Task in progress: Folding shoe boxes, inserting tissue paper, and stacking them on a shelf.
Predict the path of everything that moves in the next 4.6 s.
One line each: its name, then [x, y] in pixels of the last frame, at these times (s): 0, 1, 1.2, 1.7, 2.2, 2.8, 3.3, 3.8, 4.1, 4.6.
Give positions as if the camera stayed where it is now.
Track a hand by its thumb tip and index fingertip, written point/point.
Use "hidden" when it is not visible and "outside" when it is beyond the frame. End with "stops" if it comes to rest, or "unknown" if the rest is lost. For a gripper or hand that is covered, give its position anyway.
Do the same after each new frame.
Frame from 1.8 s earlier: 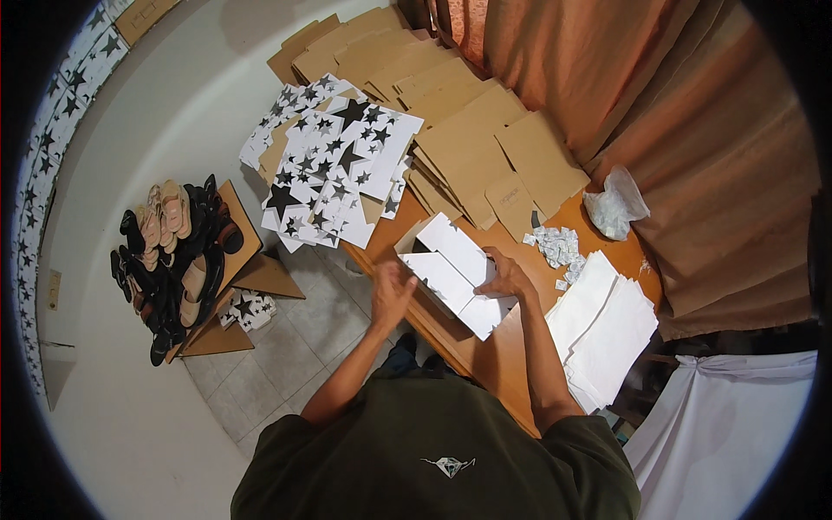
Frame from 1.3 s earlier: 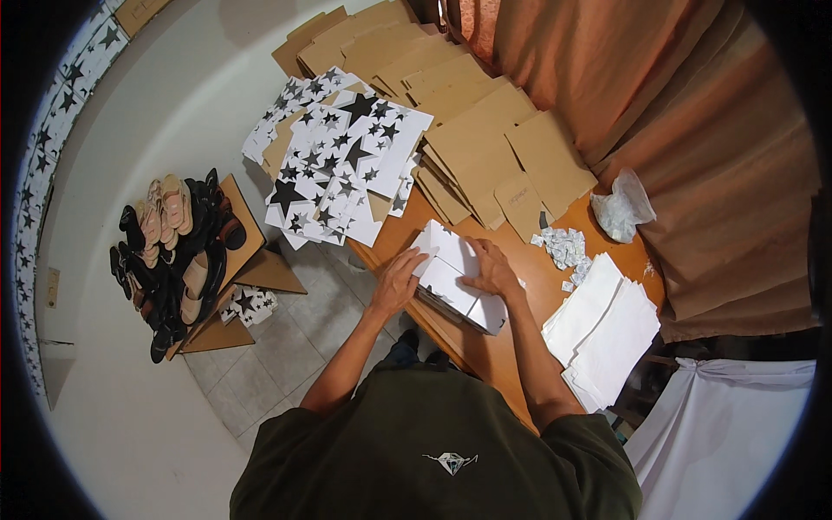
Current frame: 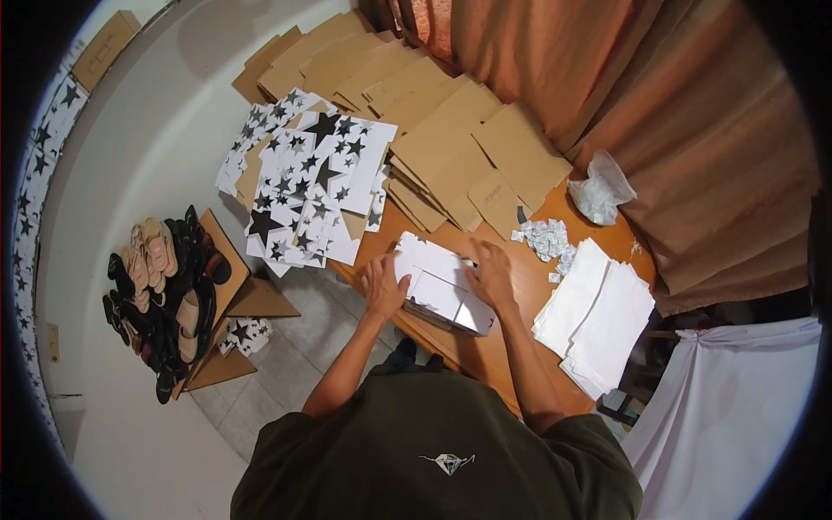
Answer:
star-patterned shoe box: [442, 283] [437, 240] [435, 256] [435, 269] [447, 280] [450, 278] [446, 271] [440, 269] stops
left hand: [408, 278]/[399, 258] [384, 266]/[369, 246] [388, 284]/[371, 261] [370, 270]/[366, 265] [397, 260]/[394, 268] [436, 306]/[423, 285] [380, 266]/[376, 263] [388, 280]/[380, 270] [387, 285]/[375, 272] [385, 289]/[379, 260]
right hand: [462, 272]/[470, 244] [504, 249]/[505, 254] [489, 269]/[500, 259] [489, 275]/[506, 270] [487, 274]/[501, 273] [468, 262]/[472, 248] [487, 260]/[505, 246] [488, 268]/[501, 256] [482, 270]/[495, 254] [490, 279]/[491, 267]

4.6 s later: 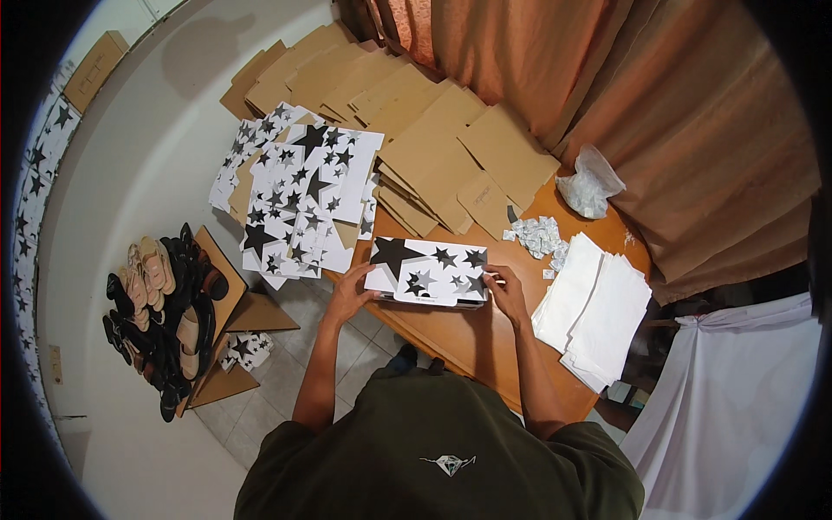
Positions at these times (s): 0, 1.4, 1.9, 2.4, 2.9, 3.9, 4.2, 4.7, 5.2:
star-patterned shoe box: [428, 272] [429, 271] [430, 265] [422, 258] [420, 258] [418, 248] stops
left hand: [381, 296]/[374, 267] [379, 231]/[375, 224] [376, 276]/[373, 266] [374, 269]/[368, 251] [374, 269]/[368, 250] [508, 297]/[510, 286] [554, 326]/[552, 318] [574, 323]/[567, 304] [562, 326]/[560, 306]
right hand: [484, 280]/[485, 268] [477, 235]/[481, 235] [484, 274]/[486, 263] [467, 272]/[478, 254] [470, 272]/[477, 257] [562, 336]/[572, 333] [594, 360]/[599, 358] [604, 349]/[615, 347] [596, 352]/[611, 347]

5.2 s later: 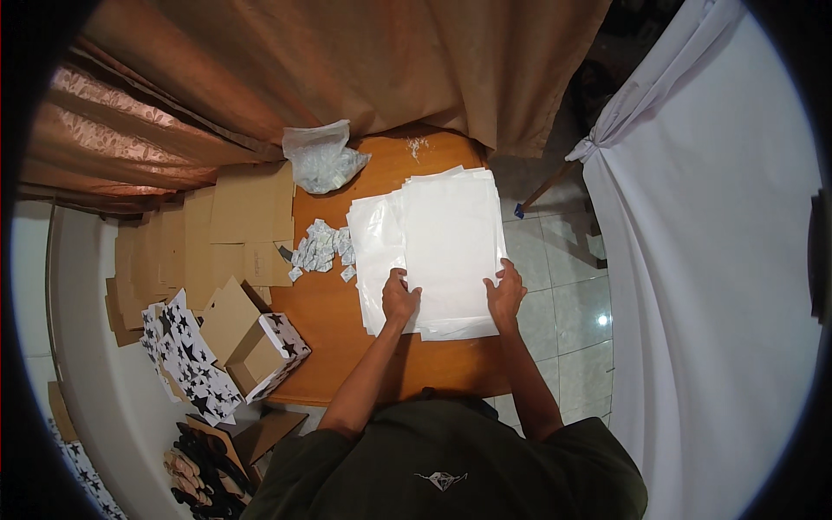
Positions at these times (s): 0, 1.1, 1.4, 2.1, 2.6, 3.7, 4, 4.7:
white tissue paper sheet: [451, 247] [435, 250] [381, 272] [317, 336] [272, 372] [242, 366] [256, 359] [285, 355]
left hand: [423, 291]/[405, 275] [382, 255]/[364, 237] [329, 235]/[295, 203] [253, 317]/[255, 319] [232, 381]/[235, 380] [234, 384]/[225, 379] [264, 379]/[256, 365] [288, 365]/[274, 344]
right hand: [487, 282]/[502, 262] [475, 267]/[471, 261] [450, 286]/[440, 279] [390, 314]/[388, 293] [314, 319]/[313, 301] [266, 329]/[257, 314] [278, 360]/[264, 347] [300, 337]/[287, 328]

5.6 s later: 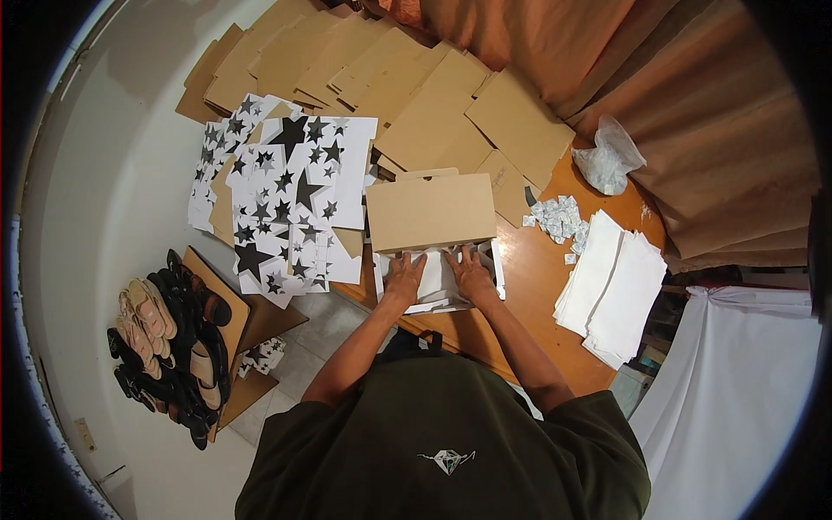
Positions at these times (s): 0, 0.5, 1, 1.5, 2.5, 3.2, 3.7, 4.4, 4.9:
small silica gel packet: [571, 259] [571, 259] [571, 259] [571, 259] [564, 258] [558, 276] [470, 289] hidden hidden
left hand: [413, 302]/[422, 254] [419, 285]/[415, 278] [415, 290]/[415, 273] [482, 265]/[483, 255] [546, 264]/[548, 250] [548, 270]/[543, 268] [461, 286]/[459, 282] [413, 242]/[411, 225] [419, 197]/[419, 165]
right hand: [460, 273]/[448, 251] [456, 282]/[454, 281] [456, 286]/[452, 280] [528, 287]/[531, 277] [560, 263]/[559, 253] [559, 270]/[553, 267] [473, 286]/[473, 277] [442, 248]/[443, 235] [441, 198]/[439, 165]

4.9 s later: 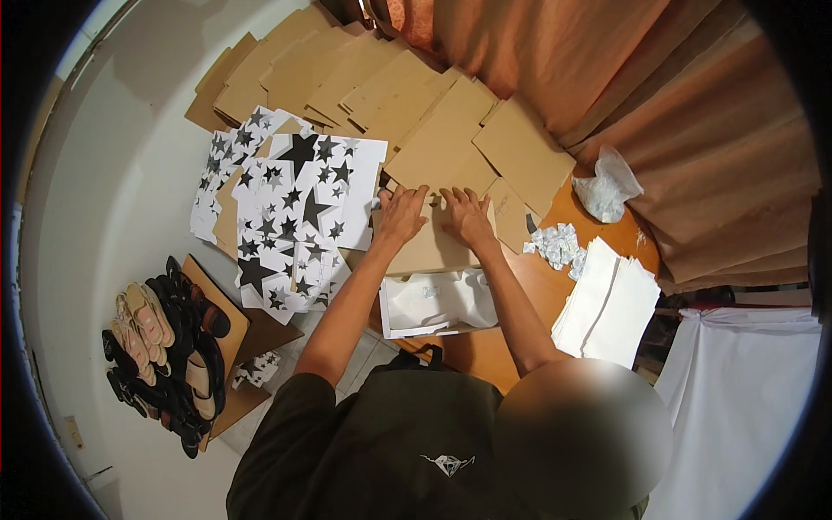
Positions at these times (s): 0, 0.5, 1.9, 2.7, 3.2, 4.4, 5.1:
star-patterned shoe box: [437, 276] [439, 280] [439, 294] [438, 292] stops
left hand: [423, 221]/[425, 190] [425, 225]/[427, 203] [425, 325]/[428, 311] [432, 329]/[433, 317] [432, 326]/[434, 319] [424, 323]/[428, 302] [418, 325]/[431, 292]
right hand: [445, 223]/[444, 190] [450, 223]/[448, 204] [457, 322]/[458, 315] [453, 326]/[455, 316] [456, 325]/[453, 314] [457, 322]/[455, 303] [448, 319]/[448, 302]

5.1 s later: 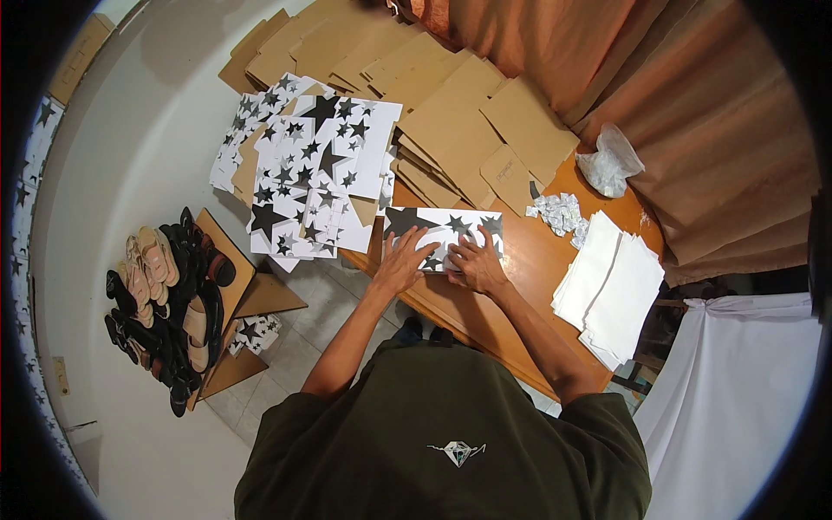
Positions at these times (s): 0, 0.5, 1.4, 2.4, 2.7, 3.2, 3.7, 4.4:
left hand: [421, 277]/[436, 244] [439, 275]/[443, 240] [458, 275]/[469, 248] [458, 271]/[467, 245] [460, 268]/[469, 243] [458, 265]/[467, 243] [457, 265]/[468, 243] [459, 276]/[467, 251]
right hand: [451, 272]/[452, 256] [454, 274]/[453, 263] [478, 287]/[478, 278] [473, 275]/[483, 264] [475, 269]/[490, 255] [472, 266]/[492, 245] [472, 269]/[504, 239] [483, 255]/[508, 233]

